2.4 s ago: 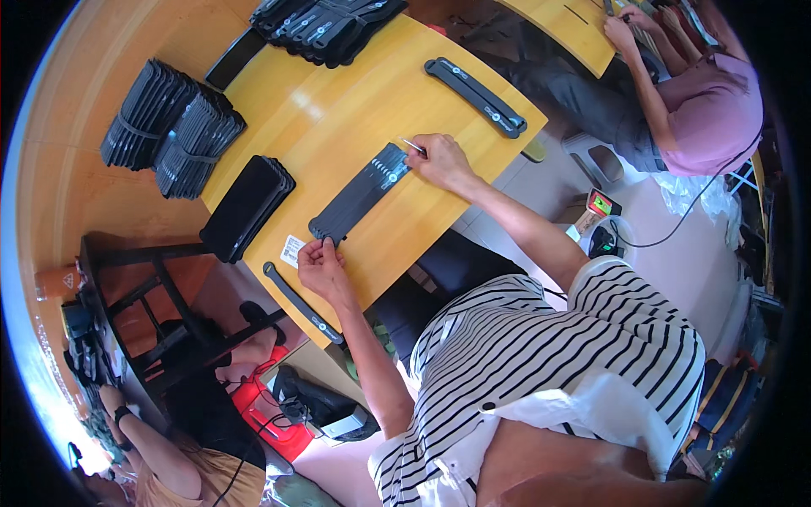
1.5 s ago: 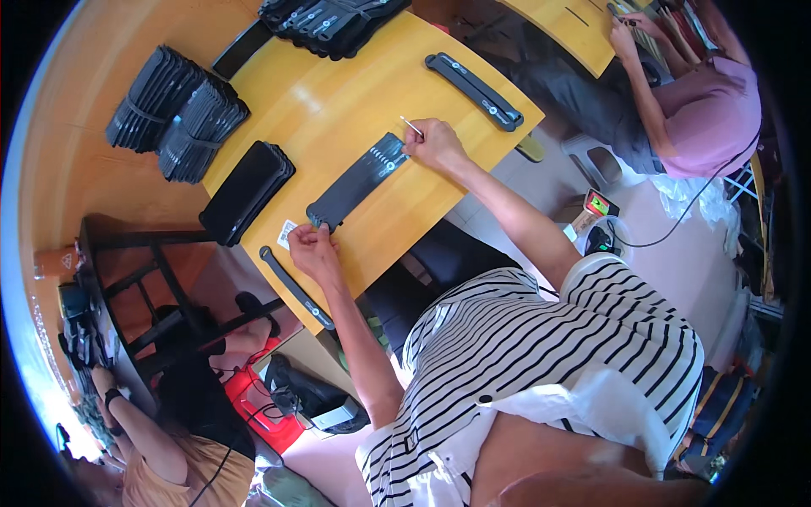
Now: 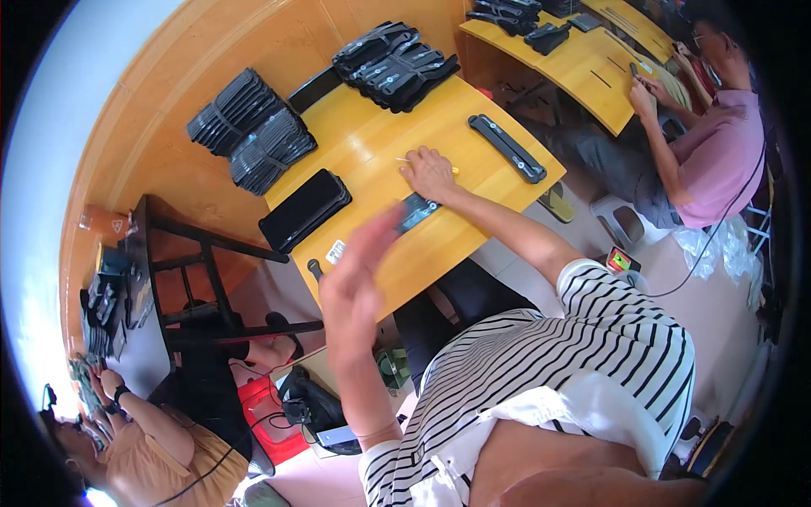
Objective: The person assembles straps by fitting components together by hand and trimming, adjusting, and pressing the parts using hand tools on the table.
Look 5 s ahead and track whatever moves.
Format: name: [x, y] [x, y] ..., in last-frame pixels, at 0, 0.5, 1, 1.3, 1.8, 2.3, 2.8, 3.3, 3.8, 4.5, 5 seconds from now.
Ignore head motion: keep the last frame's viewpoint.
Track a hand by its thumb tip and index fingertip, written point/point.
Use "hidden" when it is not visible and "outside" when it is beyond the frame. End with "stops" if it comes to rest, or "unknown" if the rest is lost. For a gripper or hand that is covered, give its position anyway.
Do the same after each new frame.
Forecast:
yellow-handled awl: [428, 165] [470, 165] [471, 168] [469, 166] [471, 166] [472, 167] [466, 167] [469, 168] [470, 165] [401, 302] [434, 289]
black strap with white logo: [318, 275] [318, 275] [318, 275] [318, 275] [318, 275] [318, 275] [318, 275] [318, 275] [327, 293] [354, 299] [356, 297]
thin stack of black straps: [318, 275] [318, 275] [318, 275] [318, 275] [318, 275] [318, 275] [318, 275] [318, 275] [327, 293] [354, 300] [356, 298]
left hand: [377, 249]/[367, 207] outside outside outside [410, 486]/[450, 463] [594, 199]/[580, 167] [540, 440]/[546, 415] [560, 472]/[575, 446] [345, 307]/[324, 308] [383, 295]/[374, 293] [373, 294]/[377, 285]
right hand: [405, 170]/[412, 160] [448, 165]/[454, 157] [450, 168]/[456, 162] [448, 167]/[453, 160] [450, 168]/[455, 161] [451, 167]/[457, 160] [444, 169]/[449, 162] [449, 167]/[453, 160] [451, 166]/[455, 160] [403, 309]/[401, 297] [414, 263]/[403, 280]

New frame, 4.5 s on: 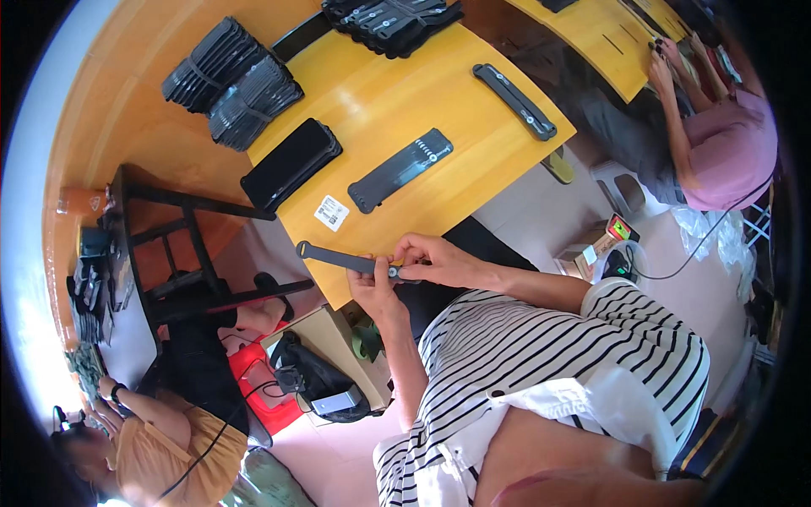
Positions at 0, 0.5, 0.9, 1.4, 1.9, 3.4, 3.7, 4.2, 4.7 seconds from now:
yellow-handled awl: [400, 265] [438, 252] [423, 249] [424, 246] [425, 246] hidden hidden hidden hidden
black strap with white logo: [348, 261] [352, 259] [344, 259] [346, 249] [344, 251] [364, 265] [365, 266] [364, 266] [347, 259]
thin stack of black straps: [348, 262] [352, 260] [344, 260] [346, 250] [344, 252] [364, 267] [365, 267] [364, 267] [347, 260]
left hand: [380, 256]/[370, 254] [370, 257]/[374, 245] [361, 254]/[364, 244] [368, 244]/[369, 234] [372, 243]/[372, 233] [408, 229]/[397, 228] [408, 227]/[396, 227] [409, 221]/[396, 224] [397, 218]/[384, 216]
right hand: [403, 273]/[400, 259] [417, 222]/[404, 241] [430, 251]/[404, 234] [433, 252]/[406, 235] [439, 245]/[406, 230] [445, 242]/[422, 219] [447, 240]/[423, 217] [444, 232]/[425, 211] [435, 227]/[411, 207]

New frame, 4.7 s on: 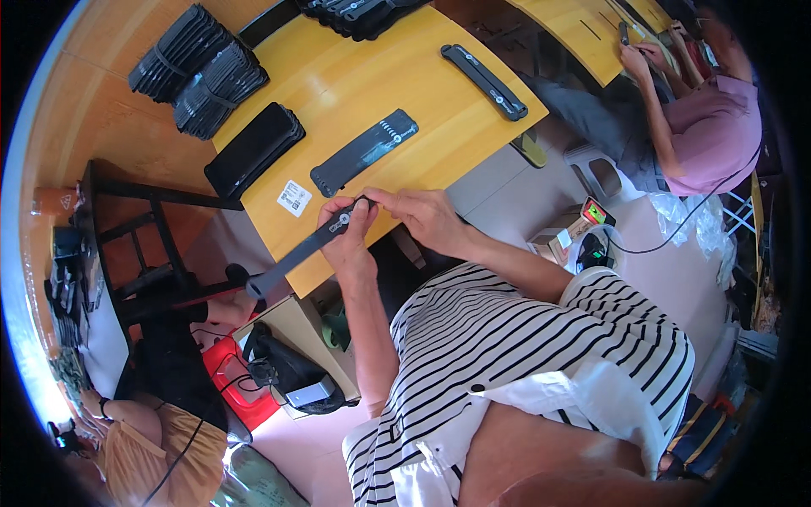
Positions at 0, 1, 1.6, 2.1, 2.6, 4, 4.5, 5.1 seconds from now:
yellow-handled awl: hidden [375, 210] [384, 227] hidden hidden hidden [421, 202] [455, 178]
black strap with white logo: [309, 245] [301, 210] [311, 211] [308, 233] [310, 240] [392, 223] [414, 190] [435, 159]
thin stack of black straps: [309, 246] [302, 211] [311, 212] [308, 234] [310, 241] [392, 223] [413, 190] [433, 160]
left hand: [360, 201]/[347, 200] [362, 207]/[353, 201] [344, 216]/[358, 213] [362, 246]/[361, 260] [363, 260]/[355, 280] [392, 246]/[395, 277] [404, 207]/[409, 234] [424, 152]/[434, 180]
right hand: [400, 210]/[374, 190] [390, 204]/[360, 197] [389, 233]/[366, 224] [377, 249]/[352, 247] [379, 256]/[356, 257] [404, 252]/[421, 261] [412, 205]/[424, 222] [436, 141]/[448, 166]

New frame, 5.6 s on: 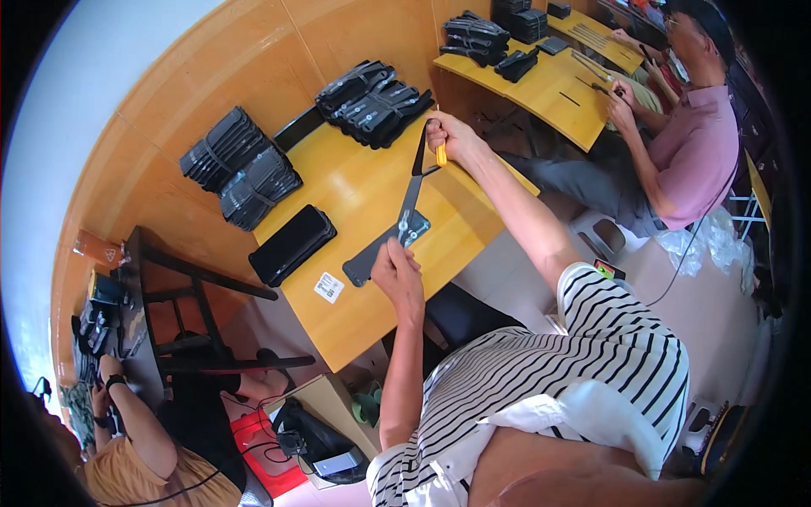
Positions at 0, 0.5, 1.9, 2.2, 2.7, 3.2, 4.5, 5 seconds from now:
yellow-handled awl: [440, 146] [447, 86] [459, 256] [468, 250] [447, 225] [443, 218] stops
black strap with white logo: [421, 150] [424, 73] [426, 300] [425, 297] [397, 263] stops
thin stack of black straps: [408, 209] [339, 294] [325, 316] stops
left hand: [392, 240]/[409, 258] [328, 353]/[352, 367] [429, 329]/[430, 322] [395, 327]/[400, 326] [358, 289]/[358, 290] [357, 282]/[356, 288] stops
right hand: [423, 114]/[438, 123] [448, 53]/[454, 60] [443, 282]/[429, 276] [454, 270]/[451, 263] [432, 237]/[433, 237] [429, 230]/[432, 228] stops

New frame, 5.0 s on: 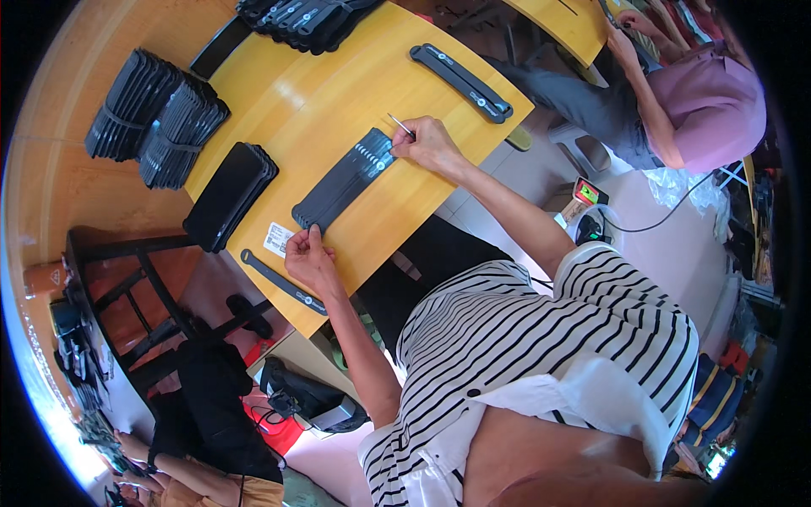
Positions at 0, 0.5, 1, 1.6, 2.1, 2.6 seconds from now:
yellow-handled awl: [411, 133] [409, 134] [409, 133] [430, 132] [418, 235] [395, 286]
thin stack of black straps: [283, 284] [283, 284] [283, 284] [283, 284] [284, 288] [308, 303]
left hand: [312, 226]/[311, 234] [312, 225]/[312, 233] [315, 226]/[312, 234] [291, 259]/[291, 260] [308, 288]/[296, 291] [338, 287]/[347, 274]
right hand: [395, 151]/[399, 147] [395, 149]/[398, 147] [394, 151]/[399, 147] [411, 140]/[416, 139] [400, 246]/[404, 243] [363, 287]/[360, 279]

